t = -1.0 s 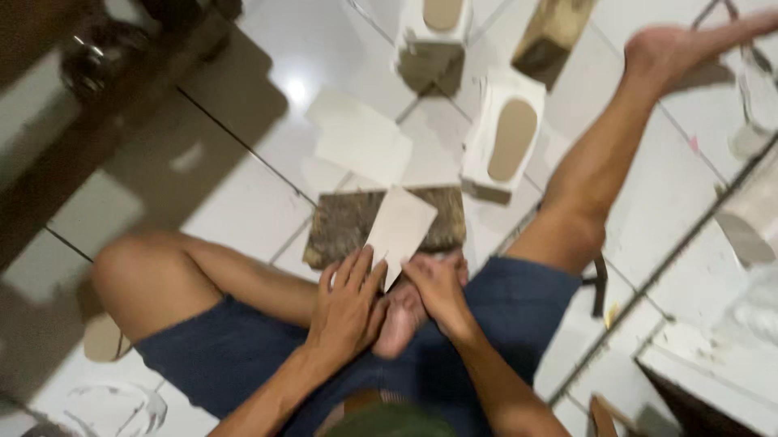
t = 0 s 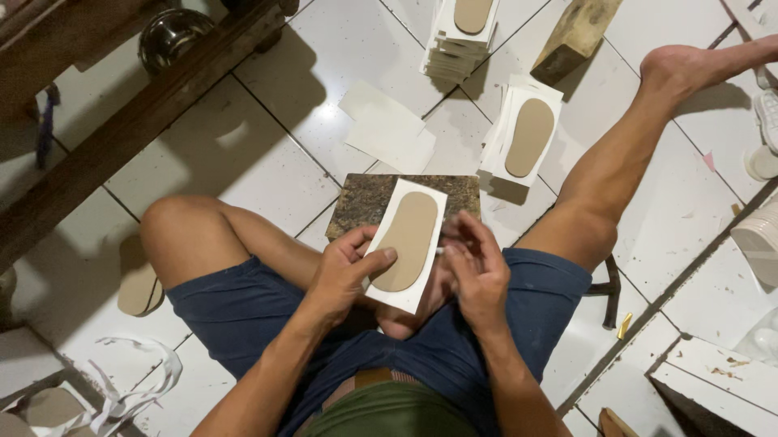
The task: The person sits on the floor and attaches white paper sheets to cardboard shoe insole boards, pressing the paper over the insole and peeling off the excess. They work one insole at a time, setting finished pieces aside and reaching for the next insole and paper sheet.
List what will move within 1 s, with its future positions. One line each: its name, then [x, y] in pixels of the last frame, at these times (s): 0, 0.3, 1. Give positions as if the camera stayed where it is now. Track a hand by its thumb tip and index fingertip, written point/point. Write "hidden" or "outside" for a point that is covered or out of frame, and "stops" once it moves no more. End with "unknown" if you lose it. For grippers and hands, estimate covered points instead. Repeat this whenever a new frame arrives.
cardboard insole with white paper sheet: [407, 243] [418, 237] [532, 119]
left hand: [391, 251]/[395, 234] [401, 255]/[405, 237] [129, 233]/[125, 228]
right hand: [451, 251]/[455, 223] [434, 270]/[430, 255] [490, 159]/[513, 135]

